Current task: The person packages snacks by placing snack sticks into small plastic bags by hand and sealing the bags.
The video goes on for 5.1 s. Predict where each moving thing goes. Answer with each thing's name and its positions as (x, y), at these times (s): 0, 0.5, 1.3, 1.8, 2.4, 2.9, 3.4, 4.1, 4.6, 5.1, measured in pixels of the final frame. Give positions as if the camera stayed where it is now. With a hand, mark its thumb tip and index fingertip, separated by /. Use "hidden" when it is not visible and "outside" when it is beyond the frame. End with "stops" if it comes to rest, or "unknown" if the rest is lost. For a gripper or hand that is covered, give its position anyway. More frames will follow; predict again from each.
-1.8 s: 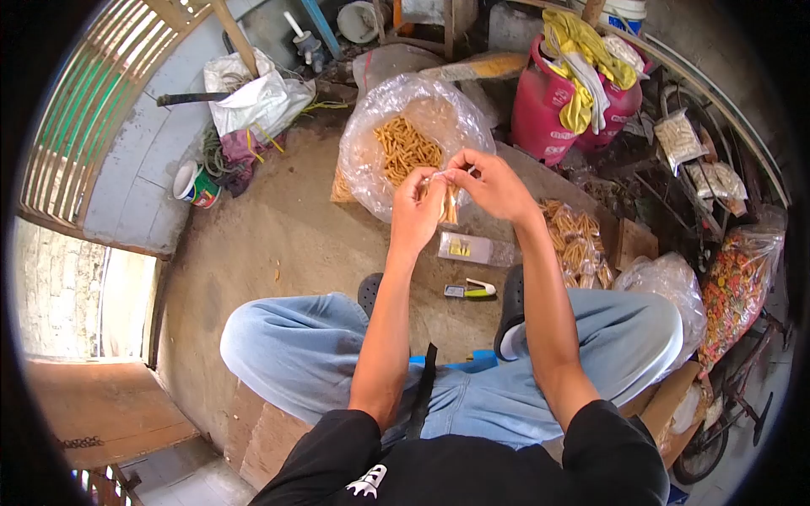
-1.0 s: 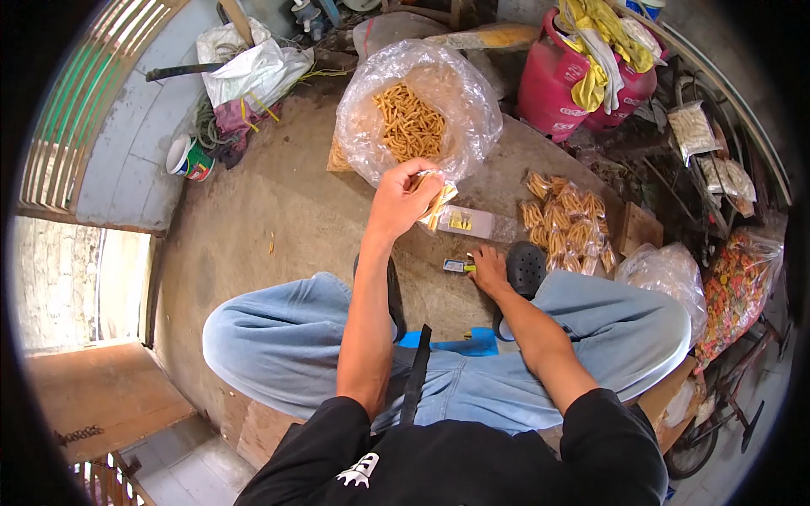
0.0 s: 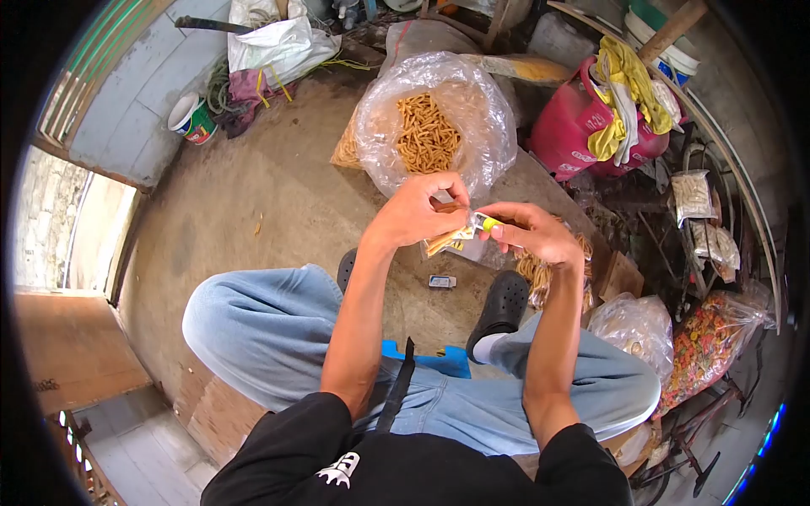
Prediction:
small filled snack packet: (449, 237) (447, 240) (435, 237) (433, 210) (427, 195) (433, 198) (435, 200) stops
green and white stapler: (491, 226) (489, 234) (457, 229) (495, 215) (529, 230) (548, 238) (519, 264) (513, 293) (515, 298) (523, 312)
left hand: (467, 214)/(462, 207) (464, 221)/(462, 214) (444, 206)/(443, 207) (434, 186)/(443, 184) (433, 158)/(438, 158) (440, 161)/(443, 162) (441, 161)/(443, 165) unknown
right hand: (491, 231)/(478, 219) (484, 231)/(470, 228) (454, 222)/(445, 224) (513, 187)/(476, 193) (595, 198)/(495, 214) (598, 201)/(533, 239) (581, 272)/(482, 246) (548, 339)/(475, 269) (547, 346)/(478, 276) (560, 369)/(481, 291)

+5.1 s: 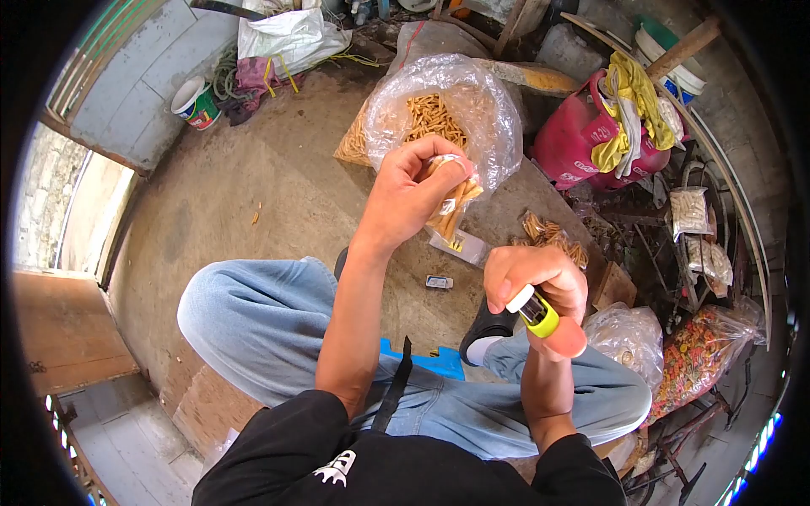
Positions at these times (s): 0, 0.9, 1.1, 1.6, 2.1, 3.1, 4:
small filled snack packet: (453, 201) (453, 201) (453, 201) (452, 200) (453, 195) (418, 195) (514, 207)
green and white stapler: (534, 311) (533, 319) (533, 316) (525, 288) (505, 210) (456, 288) (462, 293)
right hand: (577, 363)/(501, 288) (572, 385)/(498, 299) (573, 379)/(499, 294) (566, 331)/(494, 264) (529, 190)/(495, 199) (457, 298)/(468, 280) (523, 196)/(523, 191)

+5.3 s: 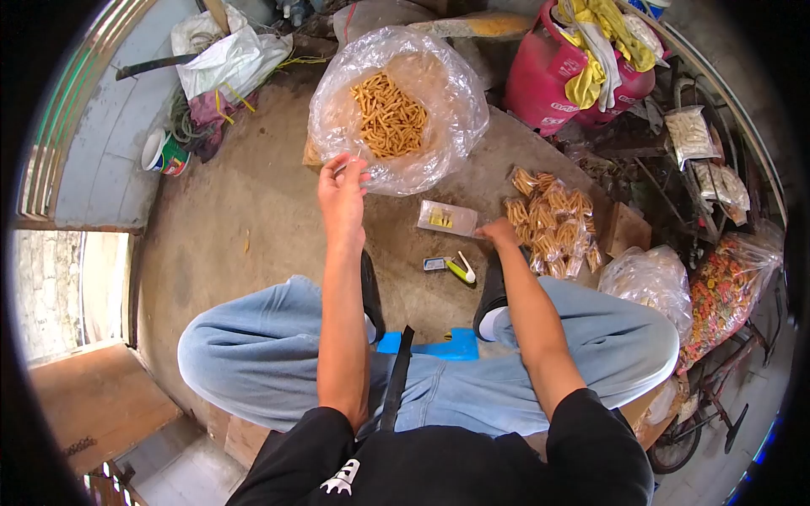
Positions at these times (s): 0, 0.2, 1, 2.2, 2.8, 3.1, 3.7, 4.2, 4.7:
pack of empty plastic bags: (453, 220) (454, 220) (435, 210) (365, 230) (381, 237) (396, 236) (424, 239) (422, 235) (427, 233)
left hand: (357, 160)/(347, 157) (358, 158)/(353, 154) (413, 212)/(409, 220) (334, 212)/(367, 195) (349, 224)/(372, 217) (356, 229)/(375, 233) (395, 235)/(396, 237) (386, 234)/(383, 238) (421, 242)/(407, 213)
right hand: (480, 231)/(490, 230) (482, 222)/(488, 226) (469, 204)/(459, 196) (422, 238)/(407, 234) (410, 233)/(404, 222) (424, 226)/(424, 222) (453, 230)/(455, 231) (457, 228)/(456, 226) (459, 233)/(457, 234)

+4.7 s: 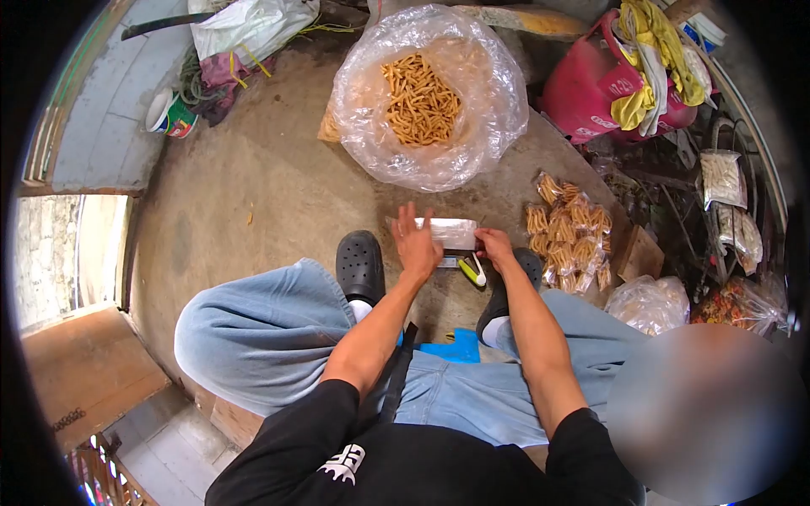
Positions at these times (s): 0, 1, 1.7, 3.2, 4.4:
pack of empty plastic bags: (447, 234) (414, 234) (418, 243) stops
small clear plastic bag: hidden (476, 224) (513, 198) (448, 209) (466, 199)
left hand: (438, 240)/(427, 208) (446, 243)/(459, 224) (488, 182)/(508, 195) (416, 175)/(409, 229) (425, 190)/(430, 177)
right hand: (476, 233)/(473, 234) (492, 216)/(491, 218) (546, 175)/(537, 160) (498, 205)/(492, 176) (648, 191)/(559, 215)

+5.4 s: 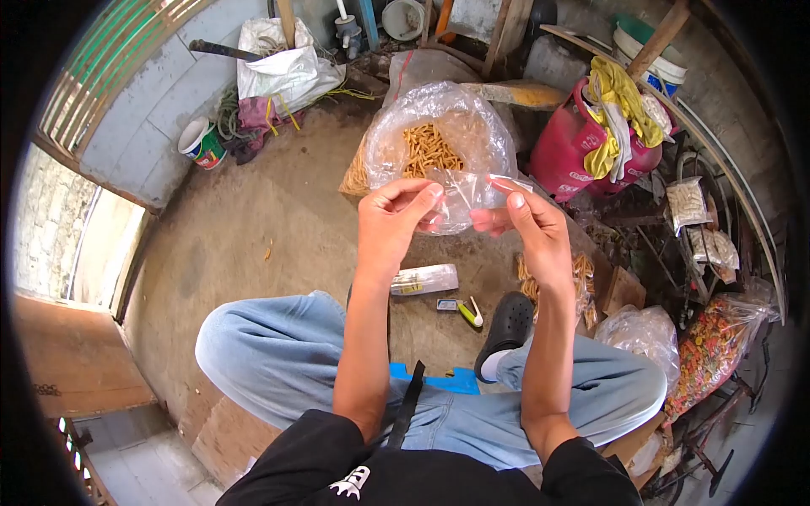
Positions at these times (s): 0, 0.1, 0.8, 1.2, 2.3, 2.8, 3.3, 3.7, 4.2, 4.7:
small clear plastic bag: (466, 200) (462, 201) (417, 217) (413, 224) (413, 215) (402, 202) (417, 194) stops
small bunch of snack sticks: hidden hidden hidden hidden (442, 185) (445, 161) (444, 183) (456, 181) (435, 195) (437, 199)
left hand: (435, 189)/(434, 186) (426, 186)/(428, 187) (403, 199)/(414, 197) (397, 211)/(402, 209) (398, 203)/(402, 201) (384, 193)/(388, 186) (395, 188)/(403, 181) (396, 191)/(406, 182) (406, 195)/(425, 179) (398, 193)/(419, 180)
right hand: (514, 196)/(492, 182) (510, 196)/(483, 191) (444, 214)/(429, 217) (455, 190)/(452, 190) (436, 179)/(436, 181) (456, 160)/(454, 159) (466, 186)/(468, 171) (479, 187)/(481, 174) (460, 194)/(462, 183) (492, 200)/(495, 189)

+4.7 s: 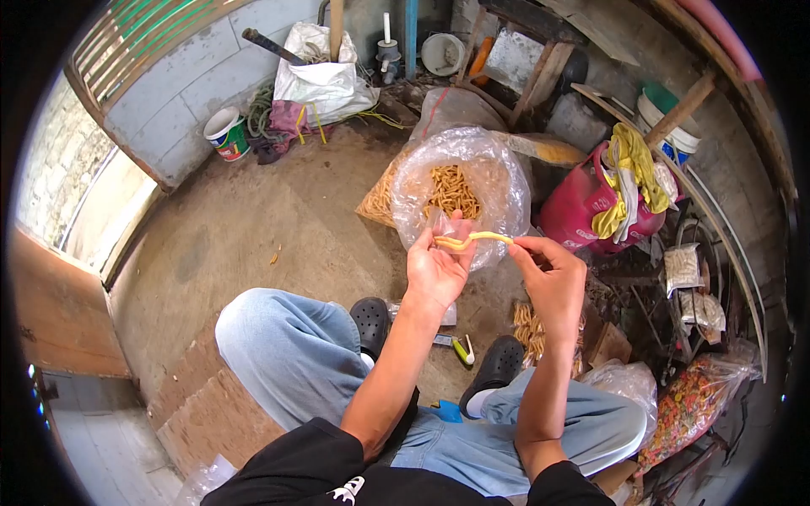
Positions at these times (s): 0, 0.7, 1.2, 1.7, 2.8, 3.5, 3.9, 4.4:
small clear plastic bag: (449, 235) (453, 232) (465, 239) (456, 242) (430, 238) (443, 220) (461, 221) (487, 244)
small bunch of snack sticks: (466, 240) (447, 233) (449, 236) (438, 235) (426, 238) (442, 220) (467, 227) (486, 251)
single snack stick: hidden hidden hidden hidden hidden (518, 207) (508, 232) (497, 247)
left hand: (427, 227)/(449, 219) (437, 221)/(450, 215) (444, 222)/(460, 221) (436, 222)/(442, 223) (421, 226)/(419, 223) (428, 214)/(434, 209) (453, 213)/(453, 210) (473, 235)/(470, 228)
right hand: (518, 250)/(521, 241) (479, 253)/(478, 236) (474, 261)/(469, 239) (484, 247)/(481, 239) (442, 206)/(445, 206) (539, 215)/(535, 210) (533, 241)/(531, 235) (524, 259)/(528, 252)

